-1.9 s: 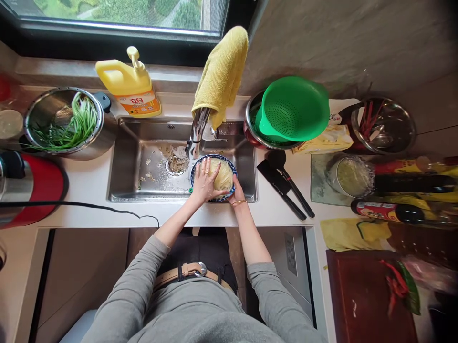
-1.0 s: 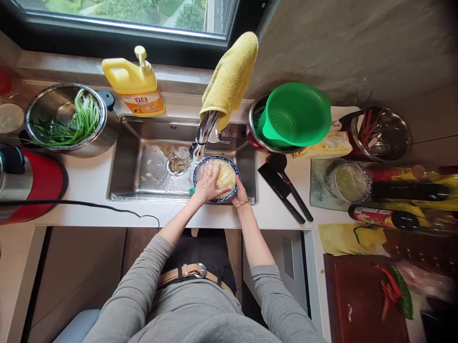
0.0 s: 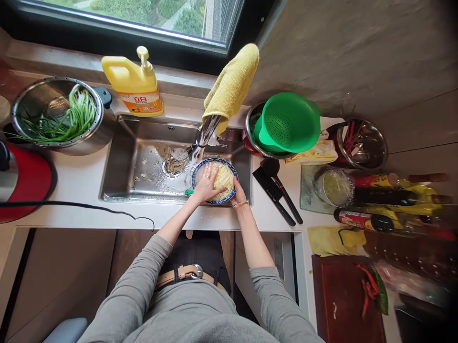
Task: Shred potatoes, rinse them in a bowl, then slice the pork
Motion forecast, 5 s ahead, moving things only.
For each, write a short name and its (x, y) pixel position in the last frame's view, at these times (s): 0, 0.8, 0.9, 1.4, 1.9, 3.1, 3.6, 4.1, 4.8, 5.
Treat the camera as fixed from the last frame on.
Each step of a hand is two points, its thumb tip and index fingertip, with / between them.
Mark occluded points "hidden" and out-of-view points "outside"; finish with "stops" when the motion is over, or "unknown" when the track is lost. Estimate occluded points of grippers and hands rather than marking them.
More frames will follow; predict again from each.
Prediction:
blue patterned bowl of shredded potato: (215, 181) (216, 181) (216, 181) (217, 179) (219, 178) (168, 164) (174, 168) (193, 170) (197, 177) (197, 178)
right hand: (234, 176)/(226, 175) (232, 176)/(229, 171) (232, 176)/(230, 170) (231, 176)/(233, 168) (232, 174)/(233, 166) (187, 155)/(180, 155) (186, 155)/(184, 156) (213, 164)/(200, 166) (215, 176)/(206, 176) (215, 178)/(206, 178)

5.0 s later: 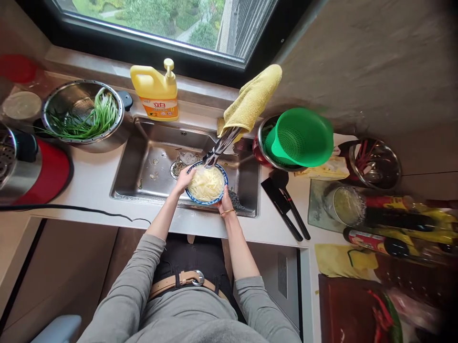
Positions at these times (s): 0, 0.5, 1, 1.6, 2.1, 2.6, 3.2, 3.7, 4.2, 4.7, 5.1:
blue patterned bowl of shredded potato: (206, 183) (211, 185) (209, 184) (204, 185) (196, 188) (205, 194) (222, 194) (252, 200) (297, 204) (317, 199) (311, 193)
left hand: (197, 167)/(199, 166) (201, 168)/(204, 168) (194, 163)/(200, 164) (188, 166)/(191, 165) (178, 171)/(185, 172) (214, 204)/(214, 185) (232, 210)/(237, 187) (269, 209)/(271, 190) (289, 190)/(281, 196) (311, 184)/(304, 191) (308, 180)/(302, 185)
right hand: (224, 184)/(215, 184) (227, 188)/(220, 186) (227, 187)/(220, 185) (223, 186)/(215, 185) (214, 188)/(208, 186) (221, 196)/(218, 192) (239, 199)/(235, 194) (271, 208)/(264, 201) (320, 216)/(310, 210) (336, 210)/(327, 206) (329, 205)/(320, 201)

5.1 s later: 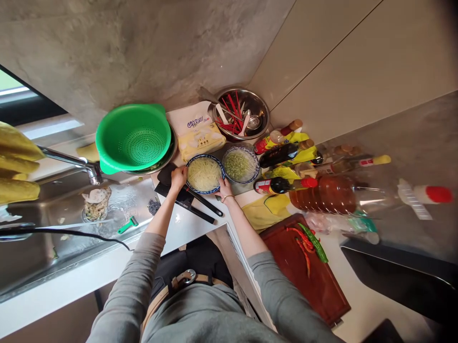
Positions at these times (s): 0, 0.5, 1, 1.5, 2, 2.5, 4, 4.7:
left hand: (186, 168)/(188, 174) (186, 167)/(188, 171) (157, 183)/(161, 177) (64, 229)/(68, 221) (62, 212)/(77, 211) (79, 227)/(84, 226) (94, 211)/(103, 210) (132, 228)/(134, 218)
right hand: (219, 177)/(217, 176) (220, 179)/(220, 176) (195, 180)/(196, 171) (79, 224)/(75, 225) unknown

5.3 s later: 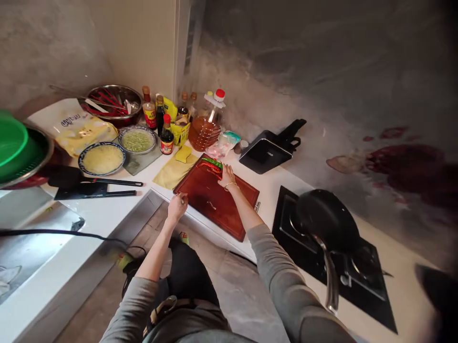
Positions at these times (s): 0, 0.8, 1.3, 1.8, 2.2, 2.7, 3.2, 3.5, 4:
red and green chili peppers: (213, 167) (185, 167) (160, 168) (165, 171) stops
red-brown wooden cutting board: (216, 197) (216, 197) (216, 197) (219, 195) (224, 200) (216, 206) (65, 259) (28, 278) outside
left hand: (184, 198)/(187, 195) (172, 191)/(174, 189) (168, 192)/(170, 190) (189, 175)/(185, 177) (197, 172)/(184, 174) (150, 180)/(144, 189) outside outside outside
right hand: (219, 182)/(221, 165) (190, 170)/(189, 166) (175, 170)/(172, 158) (253, 218)/(254, 215) (258, 219)/(260, 220) (258, 214)/(263, 212) (100, 242)/(108, 238) (54, 275)/(64, 273) (5, 312)/(15, 319)

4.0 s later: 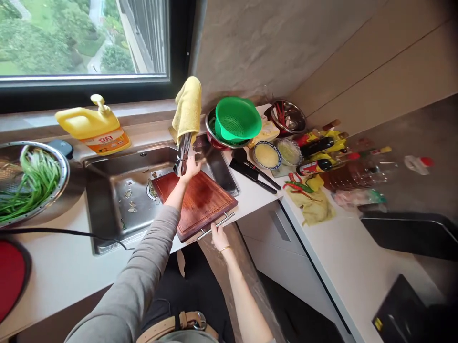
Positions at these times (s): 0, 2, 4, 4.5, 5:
red-brown wooden cutting board: (195, 200) (197, 196) (197, 196) (195, 191) (219, 197)
left hand: (203, 160)/(198, 150) (184, 184)/(181, 178) (192, 164)/(188, 156) (169, 187)/(168, 190) (187, 199)/(187, 200)
right hand: (214, 222)/(217, 231) (187, 190)/(183, 184) unknown

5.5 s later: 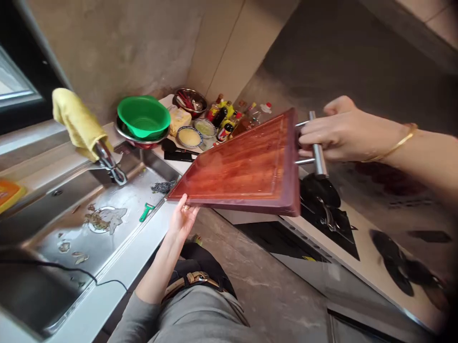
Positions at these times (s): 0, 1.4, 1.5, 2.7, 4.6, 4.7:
red and green chili peppers: (224, 151) (224, 151) (224, 151) (232, 146) (236, 146) (236, 146)
red-brown wooden cutting board: (240, 170) (264, 176) stops
clear plastic bag of pork: (254, 144) (254, 144) (254, 144) (254, 144) (188, 188) (185, 189)
left hand: (187, 195)/(187, 196) (256, 177)/(255, 181) (254, 172)/(251, 175) (233, 146)/(231, 142) (194, 179)/(191, 176) (188, 182)/(186, 179)
right hand: (300, 156)/(313, 154) (291, 187)/(290, 190) (287, 183)/(286, 184) (242, 144)/(243, 138) (217, 169)/(209, 167) (208, 165)/(202, 162)

